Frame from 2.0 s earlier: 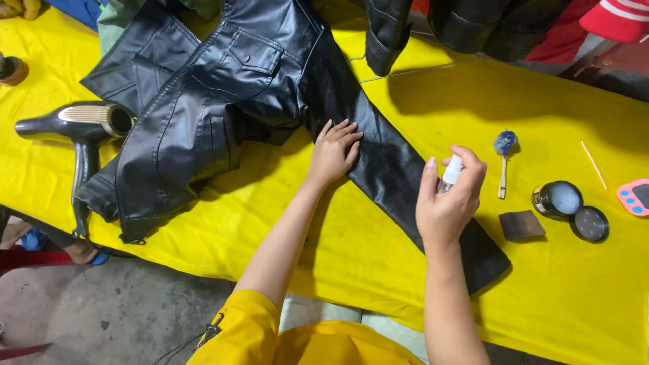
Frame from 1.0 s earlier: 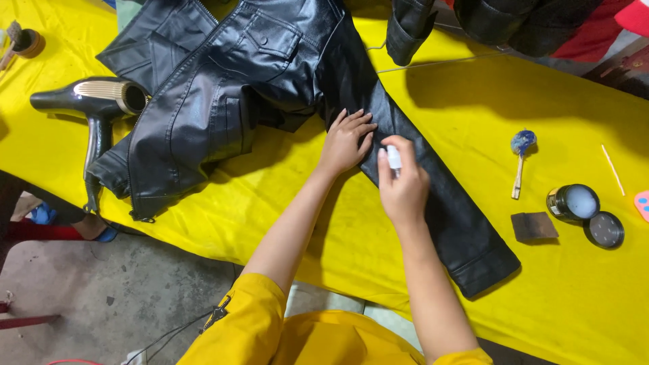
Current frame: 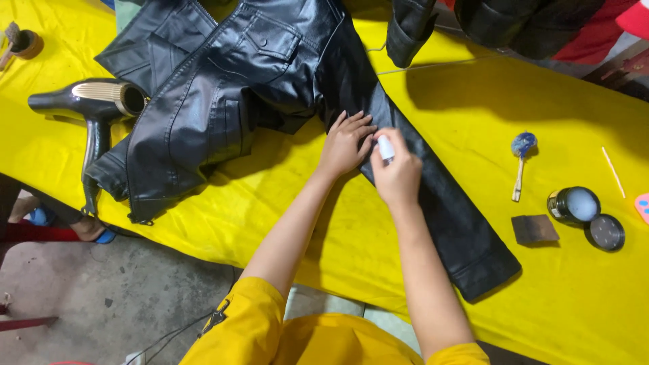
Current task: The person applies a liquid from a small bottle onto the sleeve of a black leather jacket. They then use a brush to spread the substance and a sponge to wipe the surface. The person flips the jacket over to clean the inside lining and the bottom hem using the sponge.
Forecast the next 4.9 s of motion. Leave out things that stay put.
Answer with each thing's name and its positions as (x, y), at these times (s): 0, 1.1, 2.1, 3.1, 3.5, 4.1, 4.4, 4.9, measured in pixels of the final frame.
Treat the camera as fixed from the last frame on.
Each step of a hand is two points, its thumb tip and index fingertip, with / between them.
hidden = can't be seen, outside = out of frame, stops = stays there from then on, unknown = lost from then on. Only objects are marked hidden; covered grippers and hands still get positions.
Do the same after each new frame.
small spray bottle with white nozzle: (386, 152) (403, 141) (436, 151) (448, 207) (401, 190) (396, 171) (387, 184) (398, 181)
right hand: (375, 145)/(375, 135) (393, 134)/(393, 118) (429, 144)/(430, 134) (437, 203)/(437, 191) (391, 188)/(389, 176) (385, 166)/(384, 153) (379, 179)/(377, 172) (389, 176)/(388, 166)

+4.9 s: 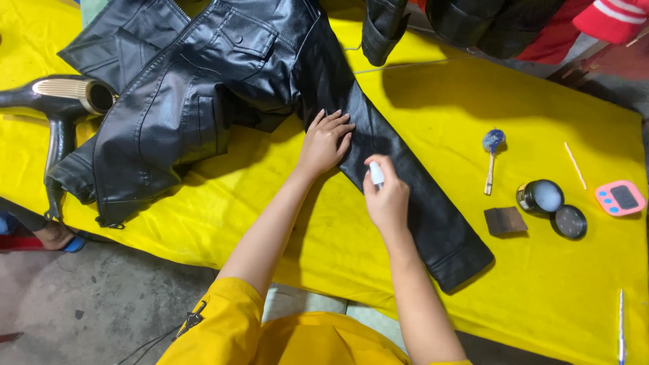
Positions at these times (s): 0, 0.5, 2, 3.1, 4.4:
small spray bottle with white nozzle: (377, 176) (426, 173) hidden (528, 157) (528, 157)
wooden-handled brush with blue head: (492, 158) (492, 158) (493, 148) (381, 141) (412, 209)
left hand: (351, 135)/(354, 127) (351, 133)/(355, 126) (352, 132)/(356, 125) (352, 133)/(354, 127) (385, 146)/(386, 123)
right hand: (368, 172)/(366, 162) (414, 165)/(415, 156) (495, 159)/(508, 157) (389, 152)/(397, 146) (416, 218)/(416, 209)

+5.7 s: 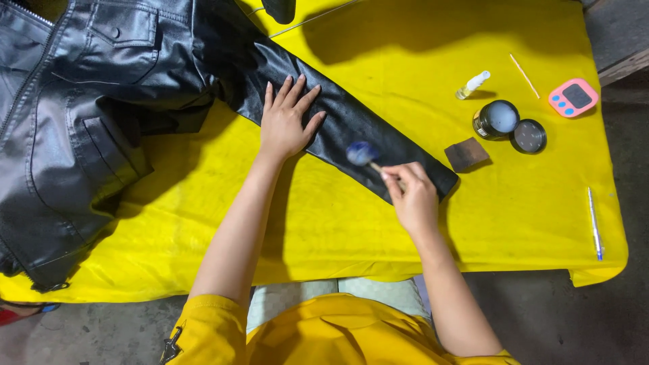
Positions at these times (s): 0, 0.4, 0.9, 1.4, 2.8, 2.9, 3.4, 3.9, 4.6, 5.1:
wooden-handled brush with blue head: (375, 166) (385, 162) (397, 164) (394, 171) (376, 170) (375, 180) (420, 173) (536, 157) (519, 175) (519, 175)
brown square sponge: (467, 154) (467, 154) (467, 154) (467, 154) (467, 154) (467, 154) (467, 154) (467, 154) (466, 155) (531, 120)
left hand: (325, 112)/(320, 87) (325, 112)/(320, 87) (325, 113)/(319, 87) (385, 153)/(380, 140) (320, 115)/(313, 89) (322, 114)/(314, 89) (321, 114)/(313, 90) (320, 112)/(313, 89) (321, 113)/(314, 89) (242, 110)/(232, 98)
right hand: (385, 178)/(385, 171) (396, 174)/(397, 169) (409, 177)/(408, 169) (401, 181)/(402, 171) (391, 182)/(374, 162) (391, 195)/(373, 175) (419, 188)/(412, 171) (520, 172)/(531, 157) (453, 163)/(475, 145) (522, 125)/(548, 110)

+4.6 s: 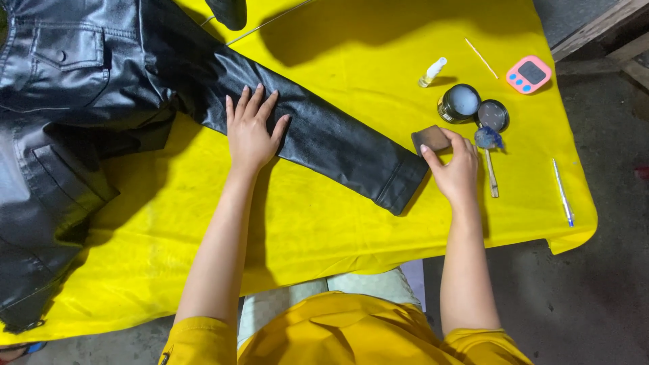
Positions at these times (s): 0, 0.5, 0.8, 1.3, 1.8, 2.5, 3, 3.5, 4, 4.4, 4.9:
brown square sponge: (431, 140) (488, 98) (466, 96) (461, 96) (471, 93) (356, 149) (341, 158) (316, 148) (334, 161) (349, 170) (320, 136)
left hand: (287, 115)/(277, 91) (206, 120)/(194, 109) (210, 121)/(186, 126) (233, 107)/(223, 108) (222, 85)/(213, 87) (298, 112)/(298, 88) (294, 115)/(295, 90) stops
right hand: (423, 149)/(441, 130) (483, 105)/(505, 88) (463, 103)/(468, 90) (456, 101)/(465, 89) (467, 100)/(473, 87) (354, 150)/(358, 129) (332, 166)/(332, 144) (312, 156)/(308, 137) (332, 172)/(326, 152) (348, 182)/(342, 161) (316, 144)/(315, 127)

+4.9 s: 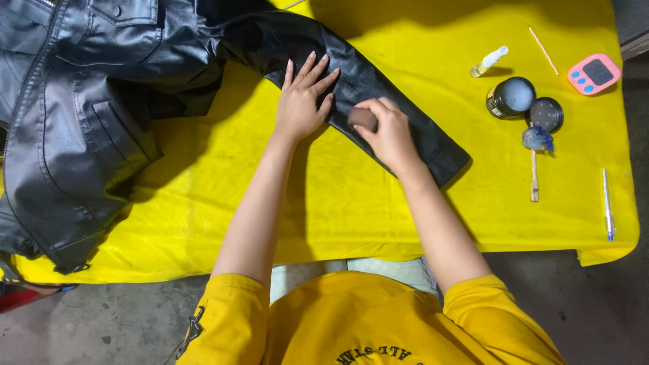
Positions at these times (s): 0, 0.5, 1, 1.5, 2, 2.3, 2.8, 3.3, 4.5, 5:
brown square sponge: (362, 120) (403, 139) (413, 124) (409, 81) (452, 140) (437, 107) (402, 145) (432, 144) (459, 121) (436, 135)
right hand: (357, 127)/(357, 109) (395, 147)/(396, 129) (405, 129)/(411, 114) (410, 92)/(404, 70) (445, 153)/(437, 132) (427, 109)/(443, 91) (396, 153)/(397, 137) (423, 152)/(433, 133) (452, 124)/(471, 110) (437, 144)/(441, 125)

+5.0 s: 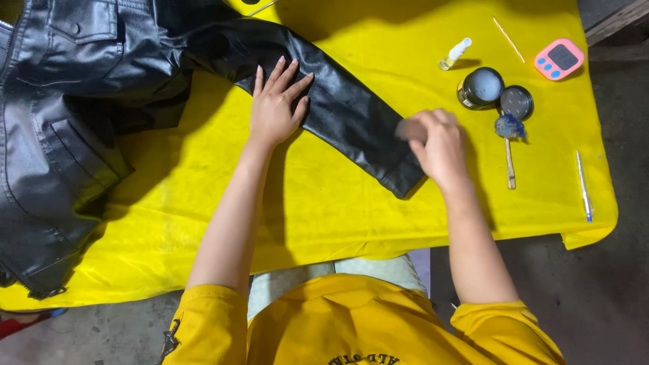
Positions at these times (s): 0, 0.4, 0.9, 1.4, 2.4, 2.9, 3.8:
brown square sponge: (411, 131) (398, 166) (418, 137) (388, 161) (393, 147) (433, 156) (342, 166)
black leather jacket: (96, 83) (96, 83) (96, 83) (96, 83) (96, 83) (96, 83) (81, 57)
left hand: (308, 96)/(312, 75) (307, 96)/(314, 75) (307, 97)/(313, 74) (308, 95)/(313, 74) (309, 95)/(314, 74) (291, 87)/(297, 72) outside/(179, 1)
right hand: (412, 140)/(415, 121) (416, 166)/(388, 170) (433, 141)/(413, 141) (408, 161)/(380, 166) (413, 154)/(387, 148) (427, 165)/(434, 145) (338, 178)/(337, 145)

